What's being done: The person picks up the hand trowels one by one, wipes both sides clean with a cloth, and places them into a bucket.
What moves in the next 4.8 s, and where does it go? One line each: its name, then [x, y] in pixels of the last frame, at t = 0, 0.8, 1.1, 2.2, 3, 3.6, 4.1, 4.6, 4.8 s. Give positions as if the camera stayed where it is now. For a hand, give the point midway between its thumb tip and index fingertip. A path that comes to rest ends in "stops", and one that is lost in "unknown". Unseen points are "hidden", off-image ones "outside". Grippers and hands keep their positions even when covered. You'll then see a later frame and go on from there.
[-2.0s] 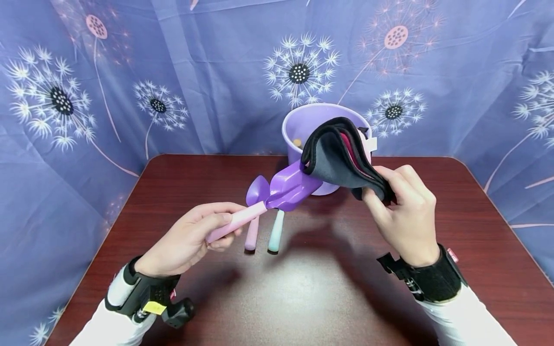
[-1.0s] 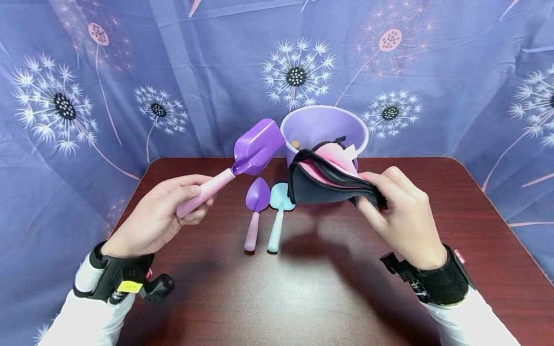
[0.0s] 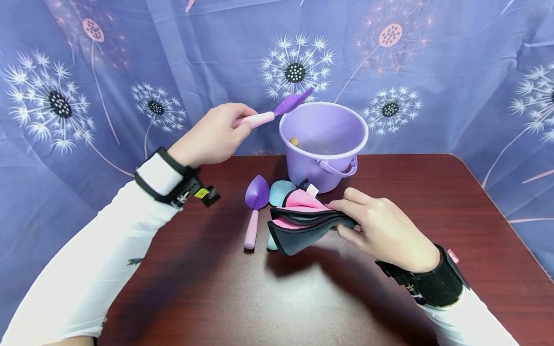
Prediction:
square purple trowel with pink handle: [275, 113] [301, 127] [299, 134] [297, 143] stops
pointed purple trowel with pink handle: [255, 211] [255, 211] [255, 211] [255, 211] [255, 211] [254, 210] [245, 210] [234, 205] [225, 198]
left hand: [264, 121] [290, 116] [293, 120] [285, 122] [258, 175] [254, 224] [240, 227] [221, 215] [212, 210]

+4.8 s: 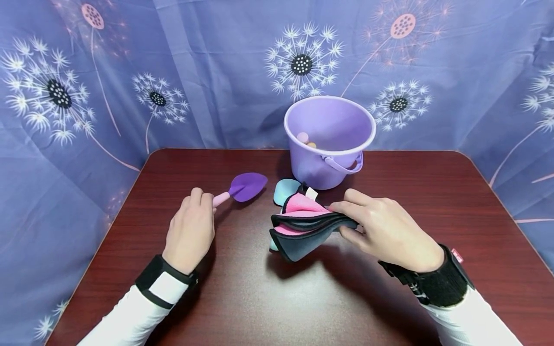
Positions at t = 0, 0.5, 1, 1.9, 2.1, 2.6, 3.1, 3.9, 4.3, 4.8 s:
pointed purple trowel with pink handle: [229, 194] [253, 197] [283, 211] [289, 211] [282, 206] [276, 199] [270, 206] [298, 202] [306, 200] [302, 205]
folded gray and pink cloth: [307, 227] [303, 230] [297, 240] [298, 240] [303, 229] [308, 203] [310, 187] [310, 183] [315, 180] [316, 181]
left hand: [215, 206] [234, 206] [262, 215] [267, 218] [264, 214] [256, 209] [267, 209] [285, 212] [292, 210] [289, 214]
right hand: [337, 218] [335, 216] [322, 221] [323, 217] [329, 210] [346, 195] [342, 196] [334, 203] [335, 201] [347, 194]

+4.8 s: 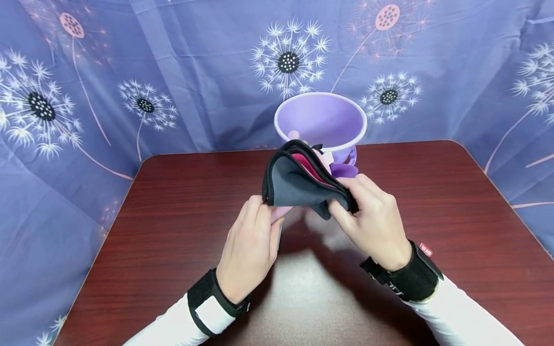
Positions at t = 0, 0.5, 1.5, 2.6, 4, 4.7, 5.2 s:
pointed purple trowel with pink handle: [291, 206] [293, 202] [288, 192] [293, 199] [297, 212] [301, 206] [296, 200]
folded gray and pink cloth: [306, 180] [317, 173] [328, 160] [316, 175] [297, 185] [308, 179] [323, 164]
left hand: [281, 215] [279, 210] [273, 207] [278, 211] [286, 218] [286, 216] [281, 213]
right hand: [338, 191] [354, 180] [369, 168] [324, 201] [329, 197] [344, 184] [359, 173]

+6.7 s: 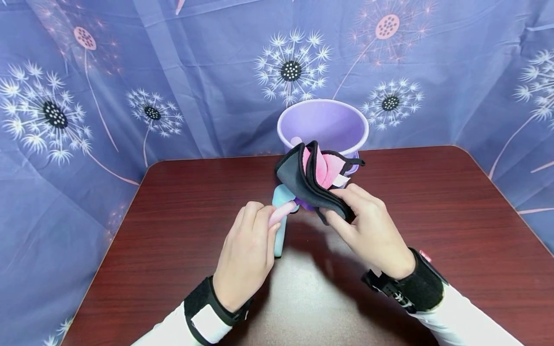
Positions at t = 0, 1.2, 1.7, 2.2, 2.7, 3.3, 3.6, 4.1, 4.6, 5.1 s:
pointed purple trowel with pink handle: [296, 205] [289, 216] [296, 214] [300, 208] [295, 201] [293, 200] [292, 199] [292, 207] [283, 228] [287, 232]
folded gray and pink cloth: [316, 179] [298, 191] [302, 188] [315, 179] [330, 165] [338, 155] [328, 163] [305, 182] [294, 195] [295, 198]
left hand: [281, 216] [284, 221] [285, 220] [284, 220] [279, 216] [276, 214] [276, 214] [279, 221] [277, 230] [284, 238]
right hand: [328, 204] [319, 211] [335, 198] [349, 187] [361, 178] [373, 172] [362, 180] [340, 196] [333, 203] [334, 205]

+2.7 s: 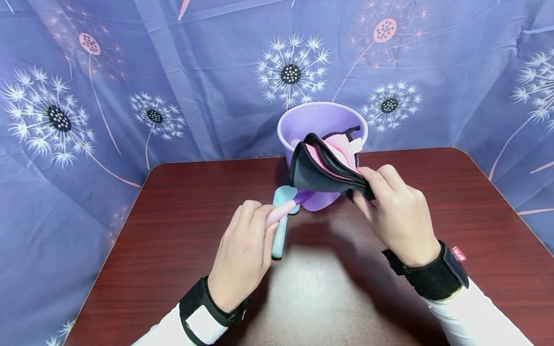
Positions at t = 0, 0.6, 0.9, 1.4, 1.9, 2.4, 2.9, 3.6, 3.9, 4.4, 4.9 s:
pointed purple trowel with pink handle: [295, 202] [293, 201] [292, 200] [292, 207] [283, 229] [287, 232] [307, 217] [307, 217] [308, 215] [304, 209] [301, 207]
folded gray and pink cloth: [329, 166] [337, 156] [327, 164] [305, 182] [294, 195] [294, 198] [330, 165] [356, 143] [360, 141] [331, 160] [314, 176]
left hand: [279, 217] [277, 215] [276, 215] [279, 221] [278, 231] [284, 238] [290, 244] [289, 245] [290, 243] [287, 240] [287, 236]
right hand: [360, 178] [372, 172] [361, 180] [339, 196] [333, 203] [333, 205] [362, 180] [373, 168] [374, 168] [358, 183] [348, 192]

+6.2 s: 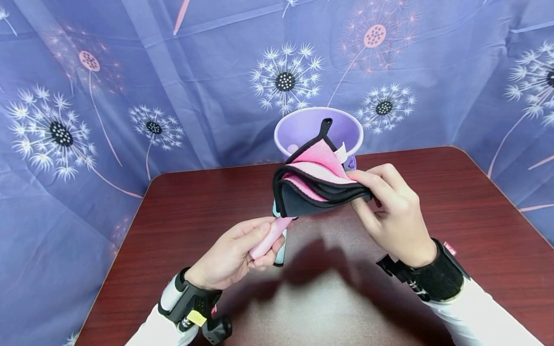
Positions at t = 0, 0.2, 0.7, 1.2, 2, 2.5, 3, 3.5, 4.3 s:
pointed purple trowel with pink handle: [289, 219] [296, 213] [300, 215] [303, 217] [300, 210] [295, 206] [295, 205] [298, 208] [306, 219]
folded gray and pink cloth: [317, 181] [322, 175] [332, 161] [343, 152] [341, 171] [321, 188] [321, 190] [332, 178] [363, 149]
left hand: [278, 238] [279, 239] [285, 238] [284, 244] [290, 227] [284, 219] [284, 219] [288, 225] [295, 233]
right hand: [354, 182] [358, 177] [366, 171] [369, 168] [335, 196] [325, 209] [326, 210] [333, 200] [363, 173]

